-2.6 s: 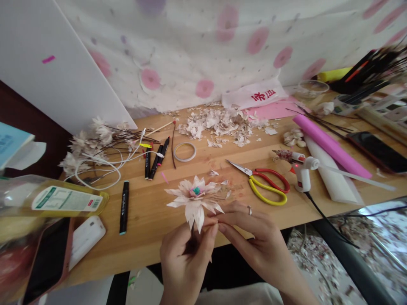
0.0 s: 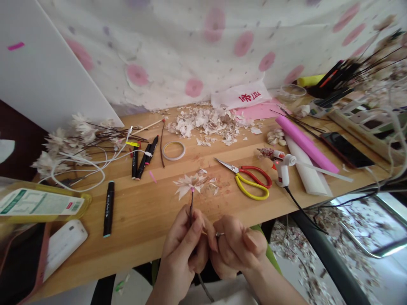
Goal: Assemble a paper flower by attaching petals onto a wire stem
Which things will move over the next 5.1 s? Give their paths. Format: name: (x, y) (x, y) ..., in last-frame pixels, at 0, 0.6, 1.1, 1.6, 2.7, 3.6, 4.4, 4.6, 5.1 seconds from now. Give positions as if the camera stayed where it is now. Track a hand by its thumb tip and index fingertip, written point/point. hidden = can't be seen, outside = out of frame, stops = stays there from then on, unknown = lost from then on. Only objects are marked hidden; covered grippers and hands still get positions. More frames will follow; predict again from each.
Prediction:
pale pink paper flower on a brown stem: (192, 193) (188, 193) (166, 193) (164, 197) (180, 200) (164, 207) (149, 198) (148, 221) (169, 212)
left hand: (200, 217)/(201, 232) (205, 216)/(207, 231) (179, 213)/(195, 217) (185, 222)/(193, 224) (222, 224)/(220, 220) (208, 221)/(210, 222) (195, 220)/(193, 227) (201, 227)/(203, 239) (194, 228)/(198, 240)
right hand: (255, 233)/(255, 268) (220, 215)/(218, 226) unknown

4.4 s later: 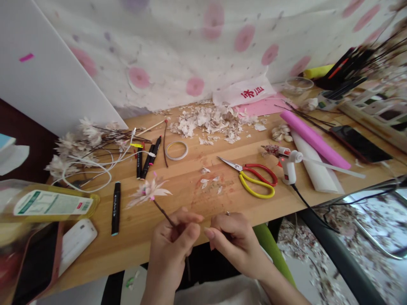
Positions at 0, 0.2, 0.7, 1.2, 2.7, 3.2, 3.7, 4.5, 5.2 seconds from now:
pale pink paper flower on a brown stem: (152, 198) (151, 220) (171, 211) (167, 207) (173, 196) (163, 213) (151, 210) (146, 218) (141, 223)
left hand: (197, 219)/(196, 226) (203, 226)/(206, 238) (196, 227)/(201, 239) (193, 221)/(198, 238) (198, 215)/(208, 222) (216, 235)/(216, 229) (211, 238)/(203, 244) (209, 231)/(198, 244) (201, 231)/(194, 241)
right hand: (202, 231)/(224, 253) (204, 236)/(228, 256) (201, 237)/(225, 256) (194, 241)/(211, 259) unknown

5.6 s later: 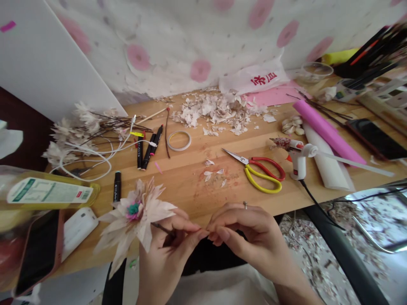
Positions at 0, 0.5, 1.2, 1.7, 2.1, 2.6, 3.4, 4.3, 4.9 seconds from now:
pale pink paper flower on a brown stem: (138, 220) (141, 228) (131, 218) (139, 214) (149, 200) (153, 193) (154, 195) (156, 191) (156, 190)
left hand: (202, 225)/(197, 235) (195, 225)/(198, 235) (197, 220)/(193, 229) (203, 224)/(195, 231) (206, 221)/(196, 226) (201, 214)/(192, 222) (212, 222)/(202, 228) stops
right hand: (211, 231)/(206, 239) (207, 230)/(201, 236) (205, 225)/(202, 233) (197, 237)/(208, 232) (202, 233)/(211, 225) (213, 202)/(210, 212) (202, 238)/(212, 228) (203, 232)/(212, 227) (202, 228)/(209, 224)

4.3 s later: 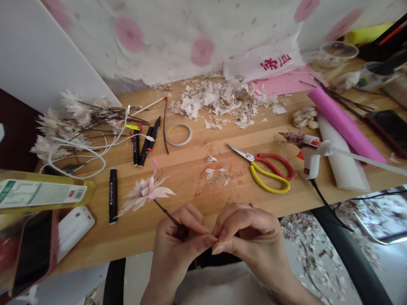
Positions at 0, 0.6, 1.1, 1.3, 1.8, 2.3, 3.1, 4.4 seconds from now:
pale pink paper flower on a brown stem: (151, 197) (150, 196) (153, 193) (154, 193) (163, 184) (171, 182) (218, 185) (216, 183)
left hand: (217, 237)/(203, 237) (214, 237)/(200, 238) (214, 234)/(200, 238) (215, 230)/(201, 236) (195, 203)/(198, 212) (187, 196)/(203, 205) (223, 192)/(229, 193) (215, 188)/(229, 191)
right hand: (205, 251)/(216, 246) (205, 246)/(213, 243) (211, 240)/(212, 234) (213, 231)/(216, 237) (275, 188)/(274, 213) (261, 217)/(268, 217) (244, 228)/(242, 257) (243, 229)/(238, 261)

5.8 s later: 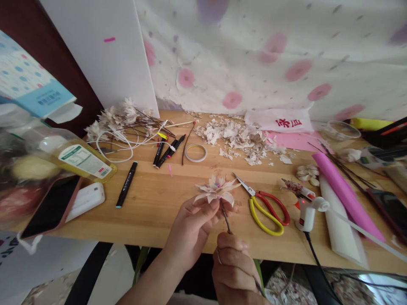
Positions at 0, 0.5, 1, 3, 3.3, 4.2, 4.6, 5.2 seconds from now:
pale pink paper flower on a brown stem: (218, 197) (220, 195) (224, 196) (200, 208) (200, 206) (196, 198) (222, 231) outside
left hand: (223, 198)/(226, 201) (223, 194)/(226, 200) (229, 197)/(232, 202) (192, 204)/(200, 192) (191, 204)/(198, 192) (151, 184)/(180, 182) (178, 264)/(185, 201) unknown
right hand: (226, 237)/(230, 255) (228, 238)/(223, 251) (226, 246)/(225, 264) (213, 254)/(204, 270) unknown

